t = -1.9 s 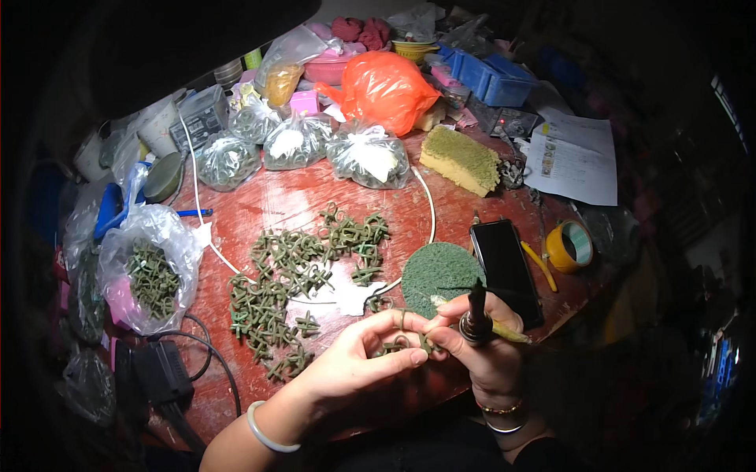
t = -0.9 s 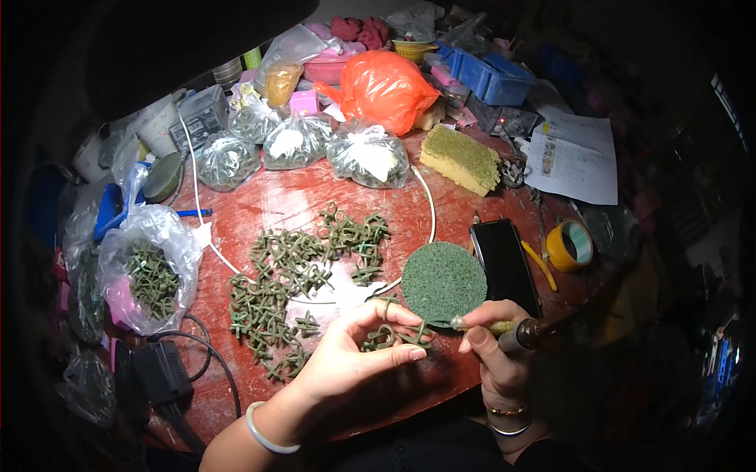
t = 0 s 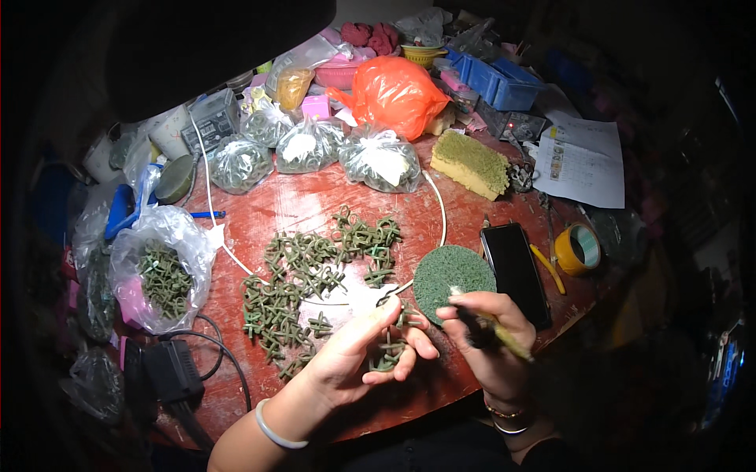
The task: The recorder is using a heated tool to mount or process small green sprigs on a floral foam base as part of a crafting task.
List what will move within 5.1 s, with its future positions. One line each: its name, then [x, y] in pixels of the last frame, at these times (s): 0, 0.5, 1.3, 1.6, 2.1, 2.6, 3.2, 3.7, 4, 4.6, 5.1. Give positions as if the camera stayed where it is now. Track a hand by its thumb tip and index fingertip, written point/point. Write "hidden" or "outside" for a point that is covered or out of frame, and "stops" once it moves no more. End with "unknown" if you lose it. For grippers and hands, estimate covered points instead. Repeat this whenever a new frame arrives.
black soldering iron: [477, 329] [471, 309] [464, 317] [479, 305] [454, 309] [506, 317] [527, 327] [526, 329] [525, 317] [504, 343] [518, 356]
yellow-handled craft knife: [499, 330] [496, 326] [493, 331] [503, 328] [483, 328] [520, 326] [516, 322] [494, 323] [495, 318] [514, 332] [508, 338]
green ring with cross-shaped top: [403, 319] [428, 326] [421, 321] [391, 307] stops
green ring with cross-shaped top: [378, 274] [378, 274] [378, 274] [378, 274] [375, 277] [390, 287] [408, 311] [426, 341] [429, 341] [421, 330] [425, 334]
handful of green rings: [385, 353] [389, 349] [388, 352] [379, 341] [364, 323] [350, 305] [370, 321] [387, 361] [389, 363] [388, 343] [388, 344]
left hand: [384, 299]/[422, 321] [396, 306]/[427, 309] [404, 312]/[422, 311] [368, 281]/[360, 285] [377, 289]/[368, 279] [381, 296]/[374, 290] [401, 324]/[404, 290] [416, 343]/[431, 328] [417, 344]/[428, 331] [420, 345]/[424, 320] [423, 349]/[428, 323]
right hand: [454, 326]/[457, 301] [444, 322]/[449, 301] [446, 328]/[454, 306] [455, 320]/[463, 298] [439, 325]/[443, 308] [470, 325]/[471, 305] [476, 321]/[485, 309] [472, 327]/[480, 310] [472, 323]/[474, 311] [467, 331]/[474, 320] [469, 345]/[478, 331]

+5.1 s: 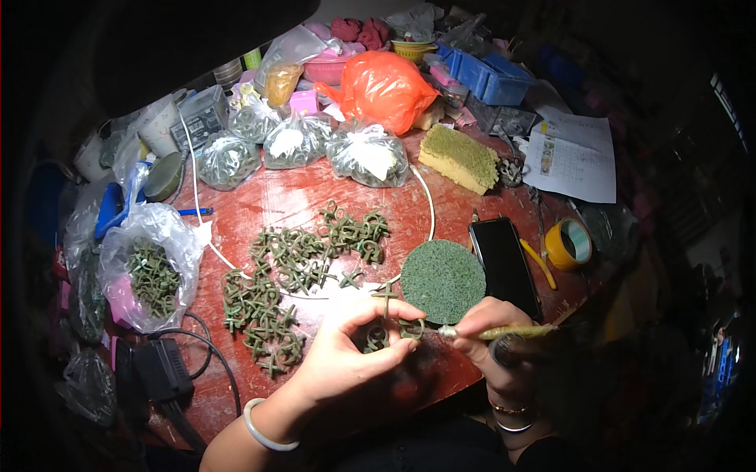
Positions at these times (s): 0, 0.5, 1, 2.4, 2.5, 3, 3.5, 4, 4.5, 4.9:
black soldering iron: [507, 350] [493, 338] [509, 307] [501, 360] [503, 360] [513, 351] [520, 342] [494, 347] [494, 365] [484, 376]
yellow-handled craft knife: [496, 333] [490, 314] [476, 309] [498, 334] [499, 334] [500, 334] [502, 329] [490, 333] [489, 345] [480, 351]
green ring with cross-shaped top: [411, 329] [398, 322] [408, 340] [416, 341] [421, 343] [417, 339] [421, 339] [414, 330] [406, 324] [400, 327]
handful of green rings: [374, 340] [365, 349] [370, 361] [375, 345] [377, 346] [374, 341] [380, 342] [377, 335] [373, 354] [370, 355]
left hand: [410, 345]/[414, 319] [381, 316]/[405, 314] [390, 336]/[414, 339] [411, 357]/[422, 331] [412, 362]/[424, 333] [411, 357]/[421, 327] [410, 356]/[424, 331] [405, 342]/[421, 317] [396, 331]/[415, 301] [387, 336]/[410, 309]
right hand: [456, 341]/[465, 325] [442, 327]/[451, 309] [447, 324]/[451, 320] [453, 348]/[457, 335] [452, 346]/[457, 334] [461, 341]/[470, 328] [465, 345]/[473, 327] [446, 343]/[455, 328] [443, 349]/[455, 329] [432, 356]/[443, 340]

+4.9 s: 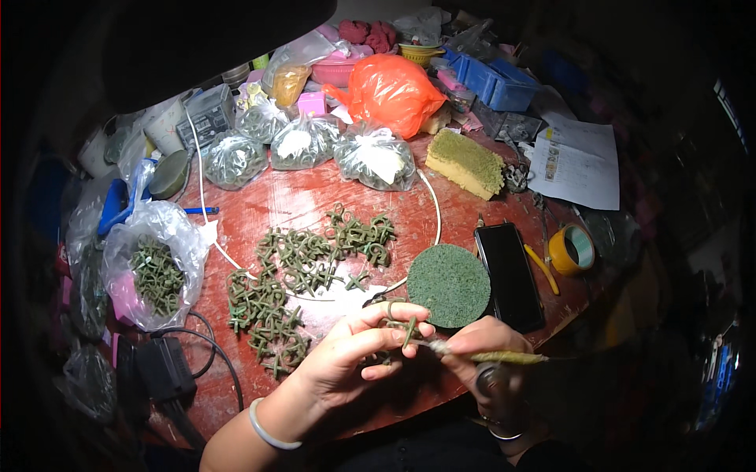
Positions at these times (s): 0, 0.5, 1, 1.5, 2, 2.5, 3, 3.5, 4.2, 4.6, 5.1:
black soldering iron: [491, 380] [493, 358] [507, 365] [483, 350] [465, 335] [520, 349] [536, 343] [510, 357] [496, 346] [522, 326] [492, 310]
yellow-handled craft knife: [488, 355] [496, 340] [499, 345] [490, 336] [489, 337] [499, 336] [507, 328] [512, 338] [503, 333] [514, 322] [504, 327]
green ring with cross-shaped top: [409, 330] [414, 334] [415, 347] [421, 342] [419, 332] [427, 335] [420, 334] [422, 329] [416, 333] [422, 332] [428, 339]
handful of green rings: [378, 358] [384, 362] [386, 364] [385, 337] [383, 341] [388, 352] stops
left hand: [396, 338]/[418, 313] [406, 343]/[424, 319] [405, 348]/[425, 324] [409, 345]/[415, 322] [425, 347]/[422, 314] [417, 341]/[434, 317] [421, 347]/[429, 317] [422, 347]/[421, 317] [416, 347]/[416, 319] [418, 346]/[416, 317] [423, 352]/[415, 320]
right hand: [440, 359]/[452, 344] [445, 345]/[458, 331] [452, 348]/[467, 334] [448, 340]/[456, 317] [432, 336]/[448, 310] [462, 342]/[464, 325] [482, 327]/[486, 313] [462, 337]/[471, 323] [457, 341]/[461, 326] [472, 325]/[480, 306] [451, 321]/[460, 302]

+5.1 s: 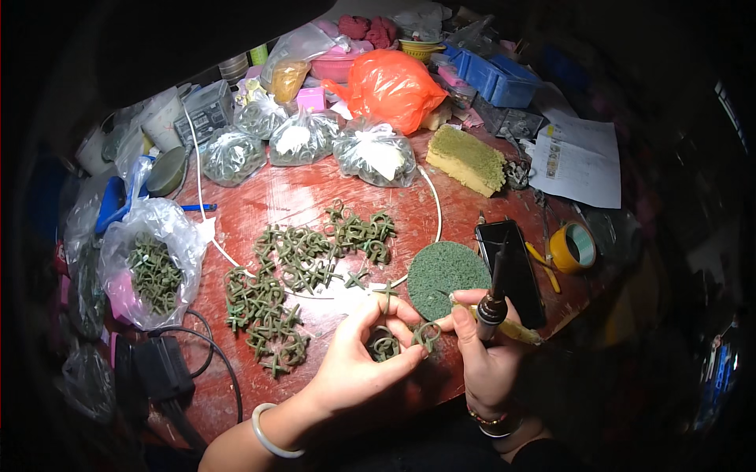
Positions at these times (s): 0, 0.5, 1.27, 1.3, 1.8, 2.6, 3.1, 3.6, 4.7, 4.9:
black soldering iron: [491, 308] [540, 319] [516, 357] [512, 352] [474, 359] [489, 327] [513, 349] [531, 320] [532, 313] [509, 333]
yellow-handled craft knife: [503, 326] [509, 325] [500, 341] [498, 338] [493, 338] [500, 324] stops
handful of green rings: [383, 346] [386, 339] [382, 365] [382, 365] [380, 347] [387, 346] [384, 339] stops
left hand: [421, 351]/[413, 318] [414, 344]/[427, 313] [405, 347]/[428, 311] [405, 346]/[428, 311] [408, 343]/[403, 319] [428, 353]/[433, 333] [417, 345]/[421, 330] [422, 355]/[420, 328] [417, 355]/[424, 329] [418, 355]/[427, 329]
right hand: [450, 320]/[458, 300] [482, 339]/[478, 322] [447, 351]/[449, 331] [445, 356]/[445, 337] [448, 337]/[457, 323] [446, 334]/[459, 311] [457, 336]/[464, 323] [475, 330]/[470, 326] [477, 328]/[477, 320] [457, 336]/[466, 317]

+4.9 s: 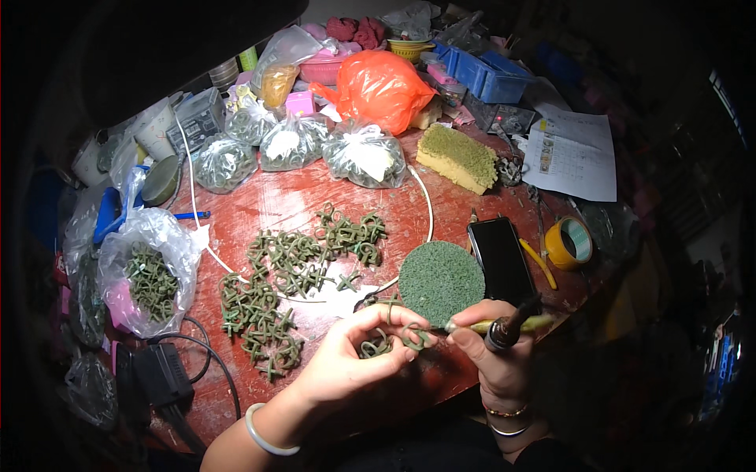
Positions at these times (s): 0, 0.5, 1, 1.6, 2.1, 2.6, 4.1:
black soldering iron: [503, 333] [491, 361] [486, 365] [456, 322] [519, 350] [498, 341] [478, 313]
yellow-handled craft knife: [496, 326] [493, 338] [499, 339] [486, 324] [506, 334] [472, 339] [498, 329]
green ring with cross-shaped top: [415, 337] [416, 341] [418, 338] [422, 342] [416, 332] [404, 329] [430, 339]
left hand: [411, 357]/[420, 330] [415, 356]/[427, 330] [412, 358]/[419, 329] [414, 356]/[411, 328] [410, 348]/[407, 326] [404, 338]/[408, 314] [423, 356]/[422, 324]
right hand: [451, 336]/[460, 318] [444, 345]/[451, 331] [447, 341]/[459, 331] [434, 338]/[439, 315] [460, 337]/[468, 321] [440, 351]/[435, 335] [443, 323]/[447, 303]

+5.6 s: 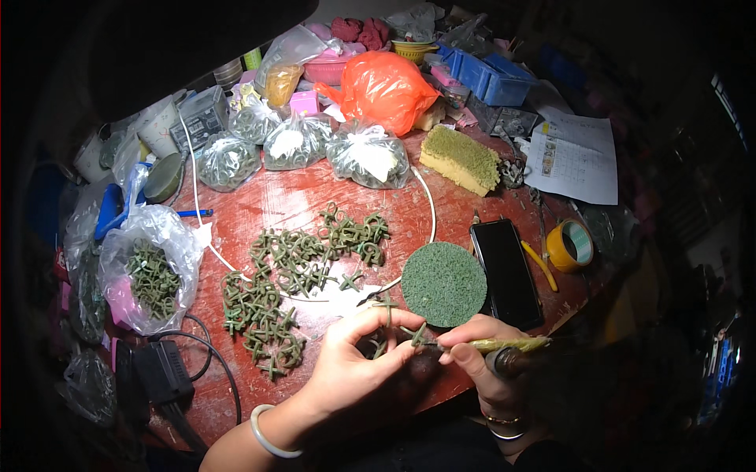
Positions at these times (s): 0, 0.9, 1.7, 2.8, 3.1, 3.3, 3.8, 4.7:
black soldering iron: [508, 361] [349, 223] [467, 288] [493, 355] [484, 353] [488, 363] [495, 352] [498, 328]
yellow-handled craft knife: [493, 346] [390, 227] [492, 307] [485, 339] [486, 337] [487, 343] [495, 336] [498, 309]
green ring with cross-shaped top: [416, 336] [397, 320] [403, 309] [371, 262] stops
green ring with cross-shaped top: [371, 254] hidden hidden [411, 339] [413, 344] [413, 343] [418, 342] [417, 349]
handful of green rings: [373, 346] [365, 351] [364, 327] [377, 345] [379, 346] [377, 348] [379, 346] [381, 352]
left hand: [413, 348]/[417, 322] [395, 313]/[398, 315] [397, 322]/[398, 288] [403, 349]/[418, 322] [407, 355]/[422, 328] [407, 353]/[419, 326] [407, 352]/[424, 326] [406, 356]/[419, 332]
right hand: [447, 352]/[446, 338] [387, 244]/[377, 225] [445, 299]/[448, 272] [443, 352]/[445, 336] [444, 342]/[447, 327] [440, 353]/[443, 338] [447, 341]/[456, 324] [450, 333]/[453, 323]

